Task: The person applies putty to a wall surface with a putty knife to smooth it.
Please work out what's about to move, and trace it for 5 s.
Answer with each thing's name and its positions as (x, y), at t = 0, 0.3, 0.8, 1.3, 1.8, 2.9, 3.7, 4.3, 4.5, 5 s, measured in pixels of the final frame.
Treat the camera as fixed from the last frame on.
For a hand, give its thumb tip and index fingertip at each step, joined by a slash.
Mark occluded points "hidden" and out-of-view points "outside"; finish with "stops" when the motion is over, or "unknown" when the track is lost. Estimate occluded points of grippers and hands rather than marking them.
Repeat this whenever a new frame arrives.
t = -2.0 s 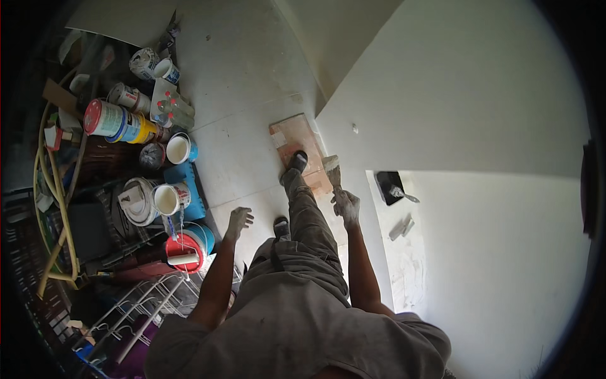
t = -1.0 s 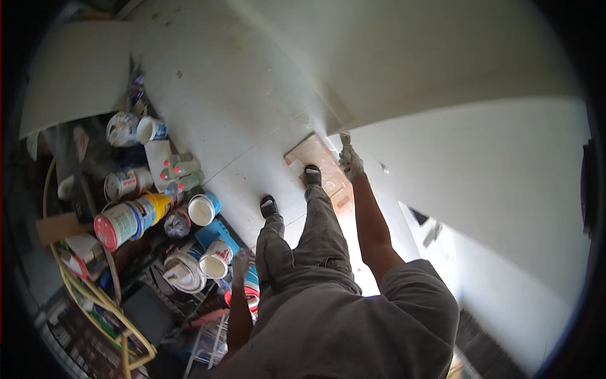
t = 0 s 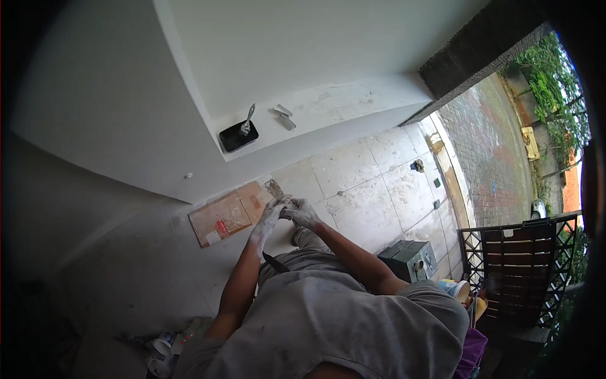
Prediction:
putty knife with wide metal blade: (279, 195) (320, 168) (336, 120) (331, 102) (318, 127) (346, 119) (344, 131) (328, 183) (331, 215) (343, 207)
left hand: (283, 202)/(289, 199) (307, 179)/(310, 181) (340, 126)/(344, 128) (334, 106)/(336, 109) (317, 124)/(318, 127) (354, 124)/(354, 127) (352, 136)/(353, 140) (336, 187)/(336, 188) (337, 213)/(337, 215) (353, 208)/(353, 207)
right hand: (280, 211)/(282, 211) (323, 178)/(324, 181) (334, 129)/(334, 134) (374, 119)/(376, 122) (396, 86)/(405, 85) (392, 86)/(394, 84) (375, 81)/(383, 81) (354, 85)/(365, 81) (345, 85)/(356, 80) (310, 100)/(314, 88)

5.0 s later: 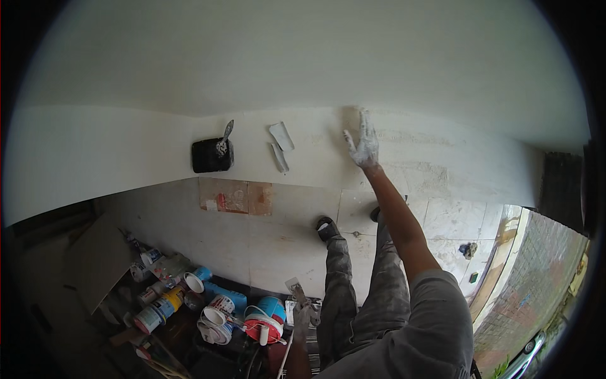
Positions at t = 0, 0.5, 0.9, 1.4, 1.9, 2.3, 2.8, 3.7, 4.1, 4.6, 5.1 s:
putty knife with wide metal blade: (299, 295) (281, 301) (292, 282) (284, 275) (301, 261) (294, 269) (300, 261) (282, 275) (278, 287) (270, 275) (269, 214)
left hand: (308, 303)/(309, 301) (290, 308)/(293, 307) (300, 288)/(303, 289) (292, 279)/(293, 280) (308, 273)/(310, 272) (300, 279)/(302, 279) (307, 274)/(309, 274) (289, 282)/(292, 282) (286, 292)/(288, 292) (278, 279)/(281, 278) (272, 216)/(278, 217)
right hand: (350, 132)/(369, 112) (394, 118)/(420, 115) (403, 146)/(423, 133) (424, 162)/(448, 160) (412, 142)/(435, 132) (432, 136)/(453, 129) (416, 153)/(436, 139) (367, 146)/(388, 129) (397, 169)/(421, 157) (355, 147)/(381, 132) (523, 198)/(523, 187)

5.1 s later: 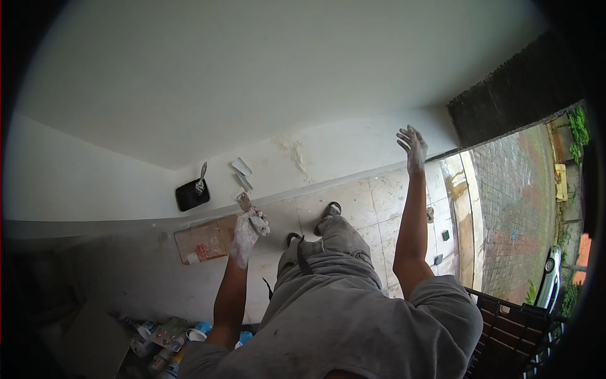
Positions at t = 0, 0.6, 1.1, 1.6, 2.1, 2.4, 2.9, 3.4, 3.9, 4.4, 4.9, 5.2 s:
putty knife with wide metal blade: (249, 208) (314, 181) (319, 183) (320, 177) (321, 199) (320, 202) (312, 201) (306, 184) (295, 166) (289, 154) (290, 154) (296, 154)
left hand: (251, 209)/(255, 209) (309, 178)/(322, 178) (325, 193)/(330, 179) (323, 189)/(325, 183) (295, 196)/(292, 202) (234, 142)/(228, 137) (171, 53)/(175, 39) (176, 55)/(181, 39) (170, 52)/(172, 35) (168, 53)/(174, 37) (171, 53)/(180, 38) (171, 53)/(173, 34)
right hand: (406, 131)/(409, 127) (393, 205)/(396, 197) (332, 210)/(328, 209) (332, 192)/(326, 190) (327, 200)/(326, 210) (321, 207)/(320, 216) (313, 202)/(314, 211) (307, 184)/(308, 193) (297, 168)/(300, 175) (290, 156)/(292, 165) (291, 156)/(291, 164) (297, 155)/(297, 166)

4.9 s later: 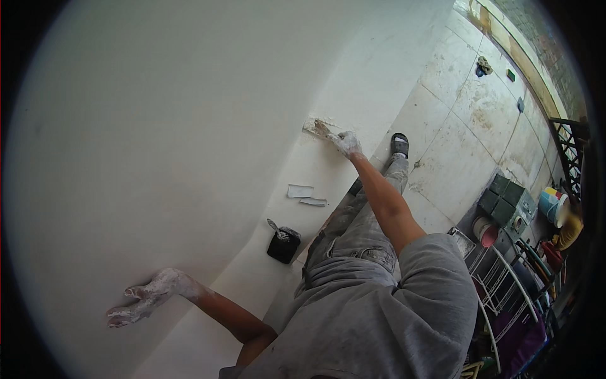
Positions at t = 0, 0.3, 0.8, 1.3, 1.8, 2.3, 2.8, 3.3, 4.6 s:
putty knife with wide metal blade: (328, 134) (333, 131) (348, 161) (341, 245) (323, 321) (308, 350) (278, 316) (263, 295) (373, 314)
left hand: (134, 285)/(120, 295) (134, 284)/(114, 294) (235, 269)/(222, 247) (306, 262)/(311, 240) (303, 333)/(297, 321) (303, 356)/(296, 346) (334, 361)/(331, 350) (323, 363)/(323, 354) (317, 328)/(321, 324)
right hand: (330, 136)/(337, 140) (336, 134)/(345, 140) (351, 167)/(362, 172) (350, 249)/(367, 241) (328, 325)/(339, 315) (309, 351)/(318, 346) (280, 319)/(288, 314) (260, 298)/(267, 295) (374, 320)/(378, 318)

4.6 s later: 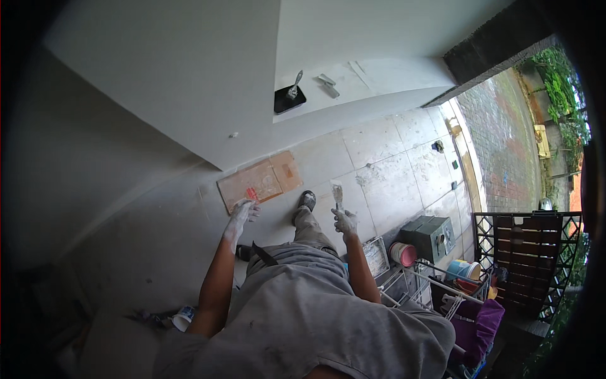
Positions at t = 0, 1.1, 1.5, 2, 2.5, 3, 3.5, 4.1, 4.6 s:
putty knife with wide metal blade: (338, 199) (380, 126) (374, 115) (368, 108) (355, 88) (346, 81) (352, 77) (378, 72) (361, 105)
left hand: (254, 202)/(258, 204) (335, 52)/(333, 56) outside outside outside outside outside (356, 21)/(354, 30) (292, 214)/(297, 215)
right hand: (334, 211)/(337, 213) (379, 131)/(382, 135) (376, 119)/(378, 124) (371, 111)/(372, 115) (357, 90)/(358, 94) (349, 83)/(349, 88) (354, 80)/(354, 84) (380, 78)/(380, 82) (366, 115)/(368, 119)

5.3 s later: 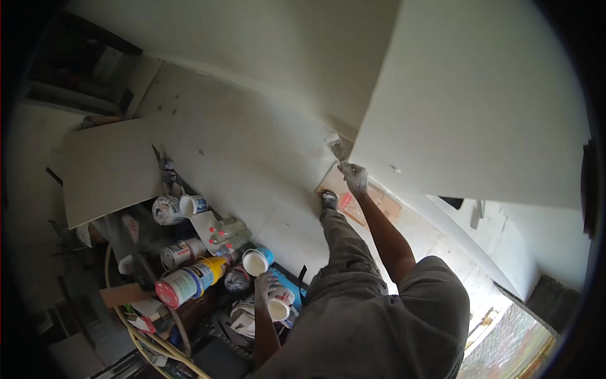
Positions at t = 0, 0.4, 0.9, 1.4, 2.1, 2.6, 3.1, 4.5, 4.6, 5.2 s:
putty knife with wide metal blade: (340, 155) (340, 153) (367, 260) (358, 321) (451, 280) (469, 273) (483, 254) (491, 243) (489, 245) (486, 251)
left hand: (267, 270)/(272, 272) (254, 255)/(259, 256) (251, 227)/(256, 232) (340, 205)/(337, 206) (474, 243)/(467, 244) unknown
right hand: (340, 165)/(344, 172) (333, 153)/(345, 163) (359, 261)/(360, 269) (351, 318)/(346, 319) (445, 283)/(442, 285) (465, 277)/(461, 279) (484, 258)/(478, 261) (490, 248)/(485, 249) (488, 251)/(484, 252) (486, 256)/(481, 258)

